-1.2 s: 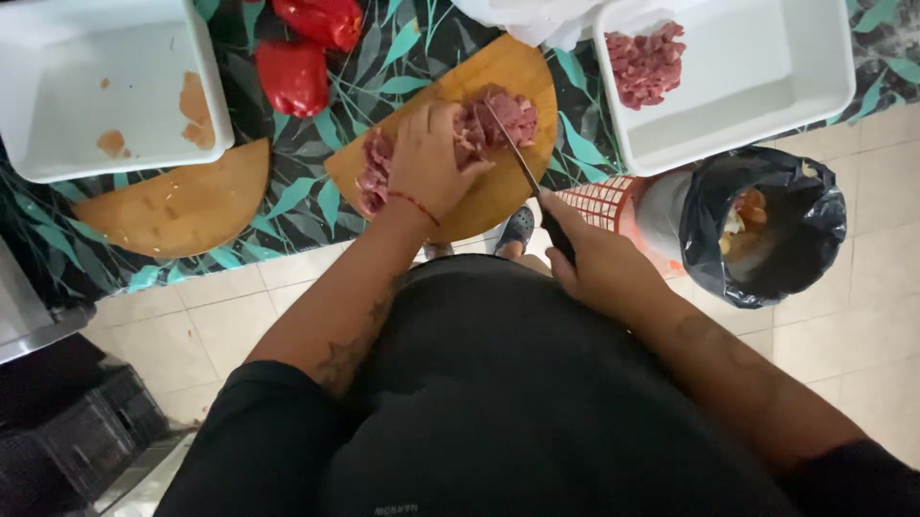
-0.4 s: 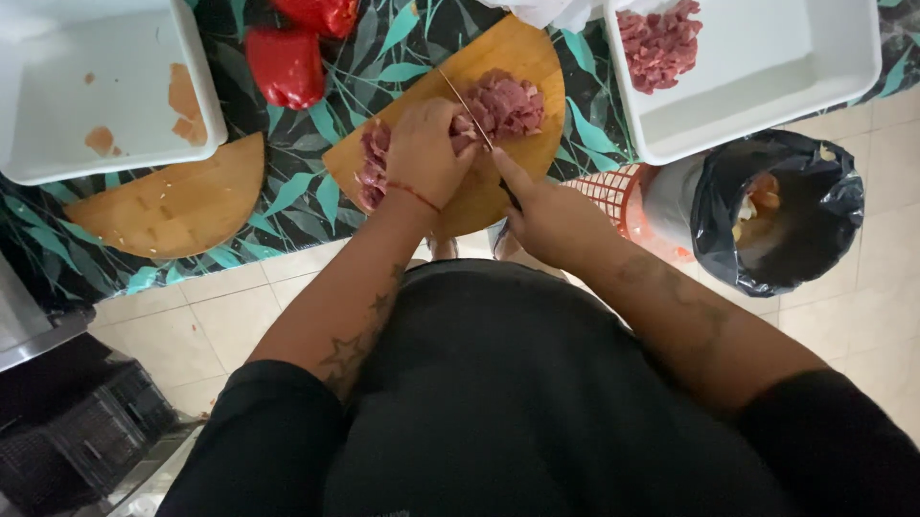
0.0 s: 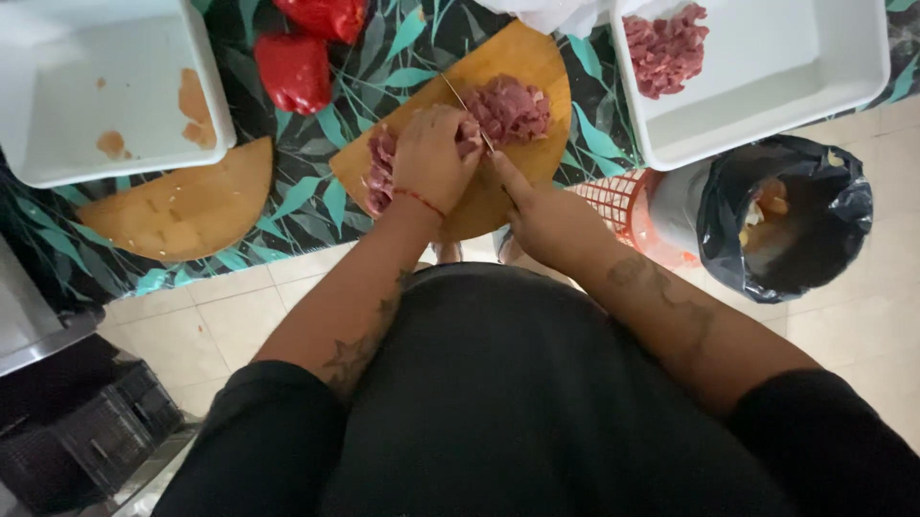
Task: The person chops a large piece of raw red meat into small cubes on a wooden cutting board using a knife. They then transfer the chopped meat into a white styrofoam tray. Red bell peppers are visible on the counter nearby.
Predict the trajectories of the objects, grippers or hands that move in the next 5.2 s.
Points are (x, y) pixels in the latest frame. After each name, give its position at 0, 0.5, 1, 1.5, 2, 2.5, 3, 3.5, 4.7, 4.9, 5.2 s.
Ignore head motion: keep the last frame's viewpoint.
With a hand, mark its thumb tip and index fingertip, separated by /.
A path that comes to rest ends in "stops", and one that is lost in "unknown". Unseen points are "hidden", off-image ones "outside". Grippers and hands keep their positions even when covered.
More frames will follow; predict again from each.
black-handled kitchen knife: (484, 142) (509, 168) (510, 172) (526, 185) (504, 170) (503, 168) (494, 162) (473, 134) (486, 150) (487, 150) (493, 160)
left hand: (477, 143)/(466, 121) (476, 145)/(461, 118) (479, 142)/(462, 129) (493, 157)/(461, 97) (474, 166)/(447, 109) (490, 163)/(455, 116) (492, 159)/(458, 111) (474, 154)/(461, 118) (470, 161)/(458, 128) (477, 158)/(466, 131) (469, 154)/(459, 139)
right hand: (514, 212)/(499, 155) (528, 234)/(514, 178) (535, 244)/(519, 183) (554, 254)/(543, 198) (531, 249)/(520, 187) (525, 244)/(517, 189) (519, 236)/(509, 184) (504, 210)/(486, 154) (517, 220)/(497, 164) (523, 229)/(498, 168) (521, 237)/(505, 175)

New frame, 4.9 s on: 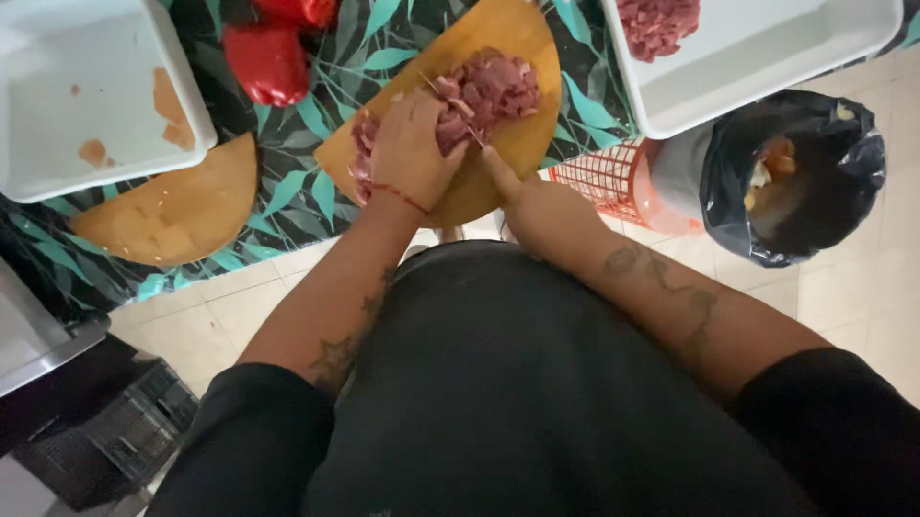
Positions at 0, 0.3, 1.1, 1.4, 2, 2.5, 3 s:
black-handled kitchen knife: (473, 135) (479, 145) (505, 170) (488, 149) (457, 141) (449, 134) (449, 138)
left hand: (464, 144)/(450, 117) (455, 140)/(443, 125) (462, 152)/(433, 101) (453, 145)/(413, 93) (454, 146)/(431, 116) (454, 142)/(445, 120) (454, 139)/(439, 116)
right hand: (515, 215)/(486, 153) (513, 223)/(493, 160) (546, 237)/(525, 179) (523, 230)/(506, 167) (491, 215)/(470, 158) (485, 209)/(464, 148) (486, 216)/(463, 153)

